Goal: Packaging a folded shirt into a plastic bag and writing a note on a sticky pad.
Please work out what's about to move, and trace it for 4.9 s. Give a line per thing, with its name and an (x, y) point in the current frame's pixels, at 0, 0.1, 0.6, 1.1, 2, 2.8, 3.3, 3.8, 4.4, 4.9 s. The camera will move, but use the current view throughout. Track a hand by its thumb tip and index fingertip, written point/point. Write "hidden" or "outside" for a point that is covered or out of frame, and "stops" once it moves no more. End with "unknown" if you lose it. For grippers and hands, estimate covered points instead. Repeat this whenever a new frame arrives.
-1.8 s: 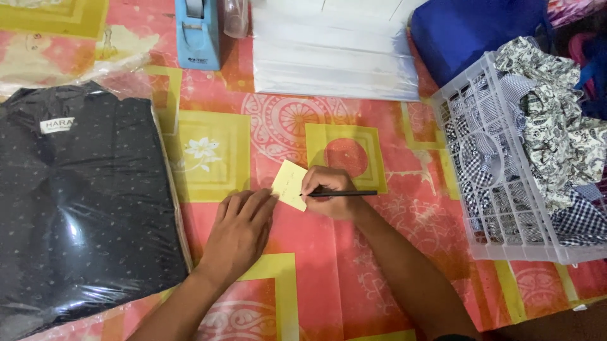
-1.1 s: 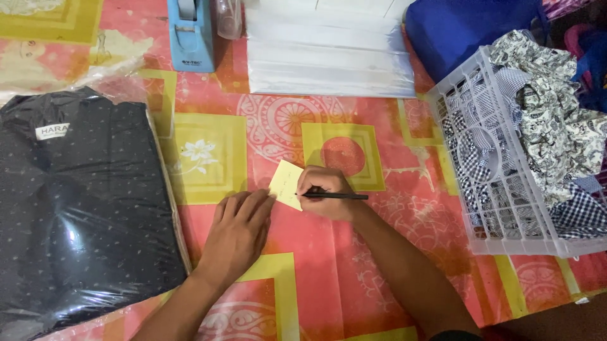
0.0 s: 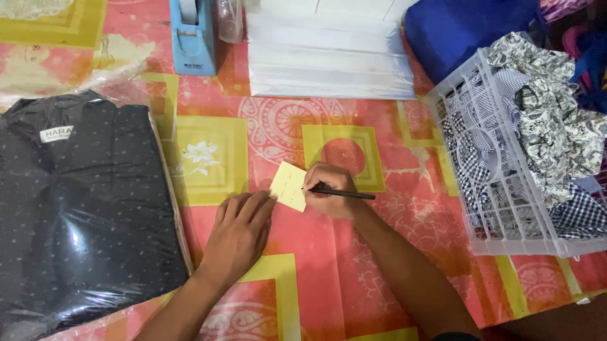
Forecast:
black pen: (339, 192) (337, 193) (338, 184) (336, 183) (338, 184) (338, 183) (340, 176) (360, 160) (395, 141) (388, 138)
yellow handwritten sticky note: (289, 186) (289, 186) (289, 186) (289, 186) (289, 186) (289, 186) (289, 186) (295, 184) (293, 181) (288, 172)
left hand: (267, 219)/(274, 198) (269, 219)/(274, 197) (268, 220)/(273, 198) (267, 220)/(274, 197) (269, 219)/(273, 197) (268, 220)/(274, 198) (269, 220)/(277, 204) (311, 211)/(299, 192) (292, 193)/(288, 194) (279, 171)/(271, 170)
right hand: (303, 189)/(310, 189) (301, 190)/(308, 189) (305, 178)/(310, 180) (302, 184)/(308, 183) (304, 181)/(309, 181) (305, 177)/(311, 178) (308, 178)/(313, 176) (323, 162)/(326, 160) (395, 134)/(407, 117) (320, 158)/(319, 150)

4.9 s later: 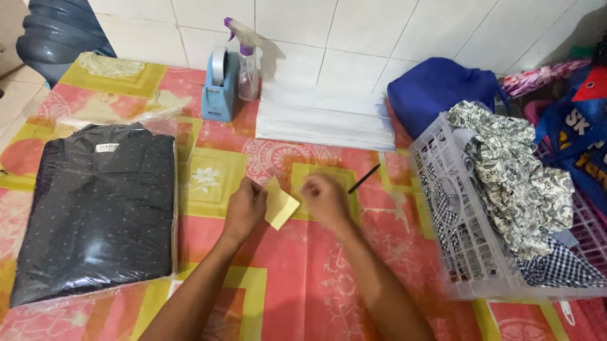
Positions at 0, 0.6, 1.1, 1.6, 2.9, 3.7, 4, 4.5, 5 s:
yellow handwritten sticky note: (276, 199) (281, 204) (275, 203) (278, 205) (281, 200) (286, 202) (285, 198) (179, 173) (104, 174)
left hand: (265, 193)/(260, 193) (270, 200)/(265, 200) (297, 223)/(286, 215) (301, 254)/(301, 224) (310, 249)/(293, 212) (312, 247)/(288, 219) (297, 238)/(288, 206) (100, 253)/(95, 234) (47, 268)/(44, 255)
right hand: (303, 188)/(302, 182) (286, 213)/(287, 197) (295, 209)/(288, 200) (289, 204)/(284, 206) (291, 204)/(288, 206) (297, 207)/(291, 210) (296, 201)/(289, 201) (196, 178)/(172, 166) (60, 218)/(78, 171)

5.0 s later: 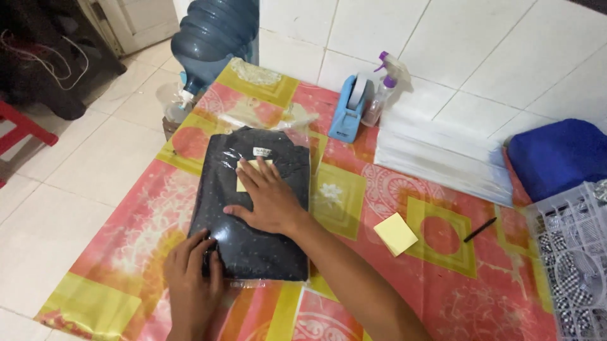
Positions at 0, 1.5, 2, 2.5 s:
yellow handwritten sticky note: (253, 175) hidden hidden (346, 284)
folded black shirt in clear plastic bag: (253, 207) hidden hidden (341, 314)
right hand: (227, 210)/(238, 169) outside outside/(423, 329) outside/(385, 284)

